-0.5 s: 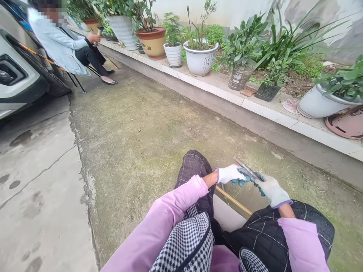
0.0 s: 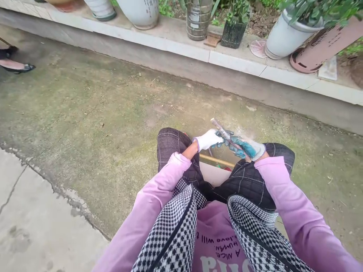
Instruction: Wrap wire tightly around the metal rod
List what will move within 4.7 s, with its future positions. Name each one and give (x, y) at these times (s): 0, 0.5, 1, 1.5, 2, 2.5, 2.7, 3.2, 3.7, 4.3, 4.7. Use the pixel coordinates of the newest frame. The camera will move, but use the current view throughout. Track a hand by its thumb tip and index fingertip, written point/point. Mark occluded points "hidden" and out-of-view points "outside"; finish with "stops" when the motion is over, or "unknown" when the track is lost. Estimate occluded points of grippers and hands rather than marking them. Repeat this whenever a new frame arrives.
wire-wrapped metal rod: (229, 138) (229, 136) (223, 127) (227, 130) (227, 131) (221, 126) (221, 123) (227, 147) (234, 123) (231, 145) (249, 87)
short stick spool of wire: hidden (210, 150) (210, 151) (211, 150) (210, 150) (209, 150) (208, 149) hidden hidden (204, 146) (217, 132)
left hand: (225, 142)/(227, 139) (230, 135)/(227, 132) (225, 135)/(223, 133) (225, 137)/(229, 131) (225, 138)/(229, 134) (225, 135)/(226, 131) (226, 131)/(225, 130) (222, 138)/(222, 138) (224, 136)/(224, 135) (222, 129)/(222, 129) (235, 103)/(235, 101)
right hand: (228, 138)/(227, 143) (227, 137)/(227, 142) (228, 135)/(228, 135) (230, 135)/(224, 140) (230, 136)/(226, 143) (226, 136)/(226, 136) (226, 135)/(226, 134) (234, 150)/(232, 154) (237, 130)/(237, 134) (233, 146)/(240, 148) (248, 93)/(246, 100)

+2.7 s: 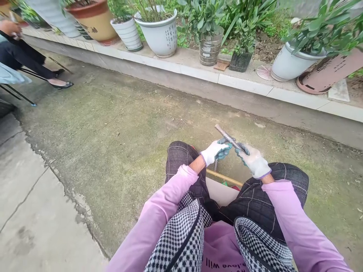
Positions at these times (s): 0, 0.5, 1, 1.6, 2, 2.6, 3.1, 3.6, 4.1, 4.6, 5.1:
wire-wrapped metal rod: (230, 139) (235, 164) (243, 139) (239, 161) (256, 106) (244, 135) (245, 108) (239, 137) (245, 110) (239, 132) (242, 118)
short stick spool of wire: (216, 164) hidden hidden (212, 161) (225, 147) (221, 142) (222, 141) (221, 143) (221, 143) (219, 140) (217, 138)
thin silver wire: hidden hidden hidden hidden (250, 114) (239, 131) (244, 117) (237, 132) (244, 119) (239, 129) (240, 121)
left hand: (234, 146)/(233, 146) (230, 154)/(230, 154) (232, 152)/(232, 151) (231, 145)/(230, 144) (243, 120)/(243, 118) (237, 129)/(238, 129) (239, 121)/(240, 120) (235, 129)/(235, 129) (239, 123)/(240, 122) (236, 126)/(237, 125) (238, 124)/(237, 122)
right hand: (235, 151)/(234, 150) (242, 167)/(240, 171) (246, 147)/(246, 151) (242, 163)/(249, 165) (256, 111)/(255, 117) (248, 138)/(252, 142) (246, 115)/(247, 121) (245, 140)/(248, 143) (245, 116)/(248, 122) (246, 135)/(244, 139) (246, 125)/(250, 129)

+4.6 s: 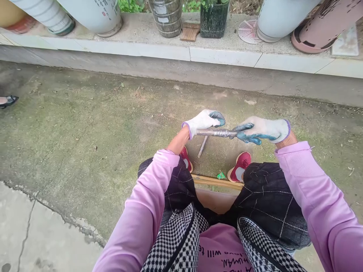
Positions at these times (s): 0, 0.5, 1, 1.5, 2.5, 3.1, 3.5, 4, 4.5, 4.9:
wire-wrapped metal rod: (225, 134) (227, 109) (225, 125) (228, 113) (227, 124) (228, 121) (226, 120) (223, 103) (218, 108) (219, 106)
short stick spool of wire: (203, 146) (200, 143) (198, 143) (197, 144) (195, 144) (198, 143) (203, 140) (202, 140) (200, 141) hidden
thin silver wire: (224, 128) (225, 115) (224, 122) (226, 117) (223, 124) (224, 121) (222, 119) (227, 115) stops
left hand: (221, 124)/(222, 123) (223, 120)/(222, 119) (222, 120)/(221, 118) (223, 122)/(223, 121) (218, 125)/(219, 124) (219, 122)/(219, 122) (219, 118)/(220, 116) (222, 120)/(223, 118) (228, 116)/(226, 112) (228, 114)/(224, 112)
right hand: (234, 140)/(232, 140) (233, 119)/(239, 123) (234, 132)/(231, 132) (235, 120)/(240, 124) (233, 131)/(236, 132) (233, 126)/(235, 128) (227, 125)/(230, 127) (226, 115)/(228, 118) (224, 121)/(230, 123) (225, 118)/(226, 115)

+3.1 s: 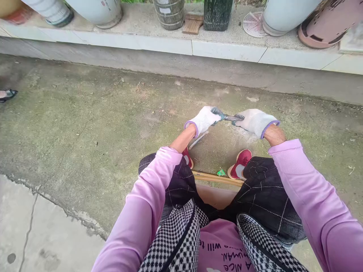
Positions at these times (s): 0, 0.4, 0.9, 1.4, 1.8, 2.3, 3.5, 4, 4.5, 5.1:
wire-wrapped metal rod: (230, 118) (228, 117) (225, 99) (221, 104) (221, 102) (237, 102) (226, 140) (236, 99) (229, 129) (233, 106)
short stick spool of wire: (199, 139) (204, 136) (203, 137) (201, 137) hidden hidden hidden (203, 123) (205, 125) (208, 127)
thin silver wire: (225, 117) (224, 116) (229, 111) (226, 112) (227, 110) (234, 110) (231, 129) (235, 112) (225, 125) (234, 115)
left hand: (221, 118)/(221, 118) (221, 115)/(222, 112) (224, 116)/(225, 114) (230, 112)/(228, 108) (230, 111)/(226, 108) (231, 114)/(228, 112) (227, 123)/(228, 123) (228, 118)/(228, 117) (221, 122)/(222, 122) (232, 124)/(229, 121)
right hand: (234, 123)/(236, 125) (229, 122)/(231, 124) (228, 111)/(230, 114) (226, 117)/(232, 120) (227, 114)/(228, 111) (233, 109)/(238, 114) (236, 142)/(241, 143) (236, 107)/(238, 112) (234, 133)/(236, 135) (236, 112)/(239, 114)

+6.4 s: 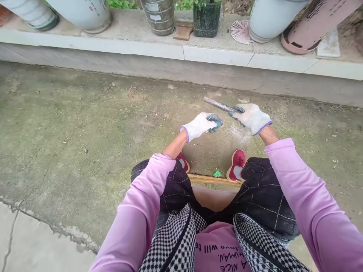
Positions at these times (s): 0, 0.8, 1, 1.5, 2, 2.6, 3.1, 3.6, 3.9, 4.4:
wire-wrapped metal rod: (224, 107) (224, 134) (226, 130) (228, 106) (230, 98) (225, 129) (223, 115) (223, 136) (227, 117) (225, 114)
thin silver wire: (225, 118) (226, 129) (222, 128) (229, 117) (230, 113) (221, 128) (226, 120) (221, 133) (222, 120) (225, 117)
left hand: (222, 126)/(224, 125) (218, 126)/(218, 127) (216, 128)/(216, 130) (227, 127)/(224, 126) (225, 122)/(223, 123) (216, 129)/(219, 129) (222, 124)/(223, 124) unknown
right hand: (233, 114)/(235, 118) (229, 139)/(231, 138) (229, 133)/(233, 135) (234, 113)/(234, 116) (229, 108)/(233, 112) (231, 133)/(234, 135) (227, 125)/(231, 125) (229, 141)/(235, 140) (234, 124)/(238, 125) (228, 119)/(231, 122)

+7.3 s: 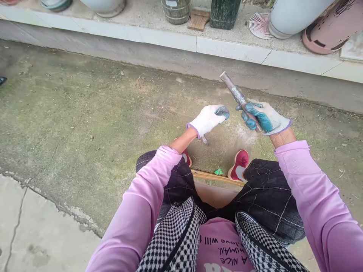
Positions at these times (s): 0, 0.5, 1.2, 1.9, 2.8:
left hand: (226, 117)/(227, 117) (225, 110)/(223, 112) (227, 109)/(225, 108) (227, 115)/(226, 114) (222, 120)/(220, 117)

